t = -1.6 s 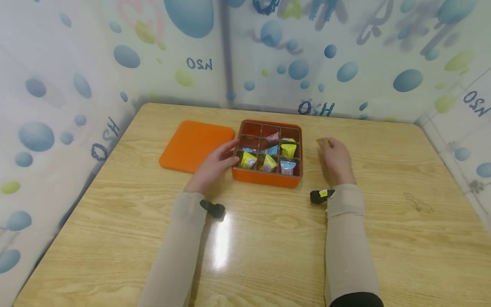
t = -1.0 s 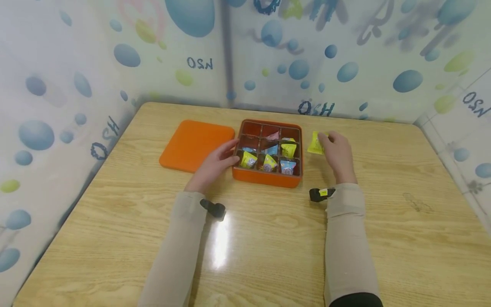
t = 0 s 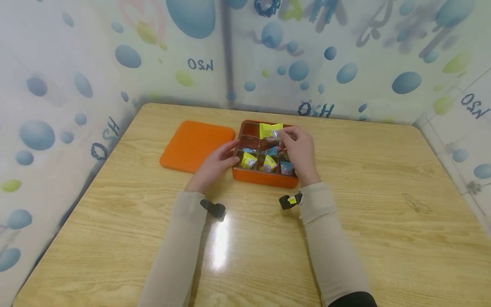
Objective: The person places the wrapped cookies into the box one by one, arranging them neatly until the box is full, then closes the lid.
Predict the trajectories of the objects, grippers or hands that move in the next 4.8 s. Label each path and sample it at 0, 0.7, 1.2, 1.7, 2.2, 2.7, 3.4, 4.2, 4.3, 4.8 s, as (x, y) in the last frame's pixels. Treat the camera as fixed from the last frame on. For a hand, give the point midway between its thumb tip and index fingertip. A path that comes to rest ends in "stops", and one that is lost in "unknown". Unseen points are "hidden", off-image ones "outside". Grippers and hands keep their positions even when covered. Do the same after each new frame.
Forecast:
yellow wrapped cookie: (270, 131) (266, 132) (263, 134) (250, 141) (249, 141) (249, 141) (251, 134) (253, 126) stops
right hand: (275, 131) (269, 136) (267, 137) (260, 136) (255, 135) (253, 135) (256, 129) (258, 119) stops

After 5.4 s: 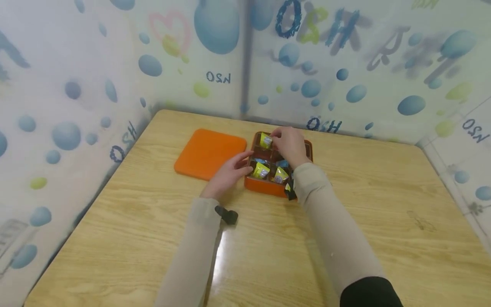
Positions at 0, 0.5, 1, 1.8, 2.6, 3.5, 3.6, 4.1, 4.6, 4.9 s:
left hand: (249, 159) (248, 159) (249, 159) (249, 159) (252, 160) (254, 160) (254, 158) (224, 145) (200, 148) (193, 150)
right hand: (268, 137) (265, 142) (267, 142) (275, 138) (310, 152) (310, 161) (310, 159) (291, 154) (246, 175) (230, 179)

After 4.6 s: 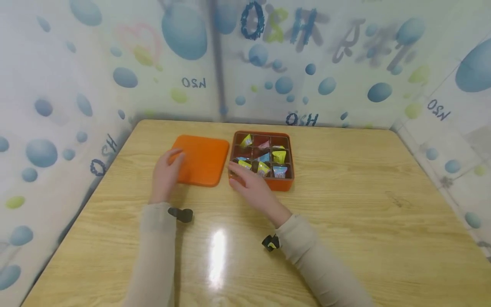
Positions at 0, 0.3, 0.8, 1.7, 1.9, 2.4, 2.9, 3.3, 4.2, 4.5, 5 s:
orange square lid: (197, 159) (197, 159) (196, 159) (188, 166) (189, 165) (185, 166) (183, 165) (182, 157) (218, 146) (234, 146) (255, 149)
left hand: (179, 151) (172, 154) (164, 157) (154, 156) (155, 156) (147, 160) (147, 158) (146, 154) (182, 142) (199, 143) (219, 149)
right hand: (222, 172) (208, 178) (208, 179) (209, 178) (209, 178) (213, 180) (212, 178) (212, 172) (245, 149) (262, 145) (280, 148)

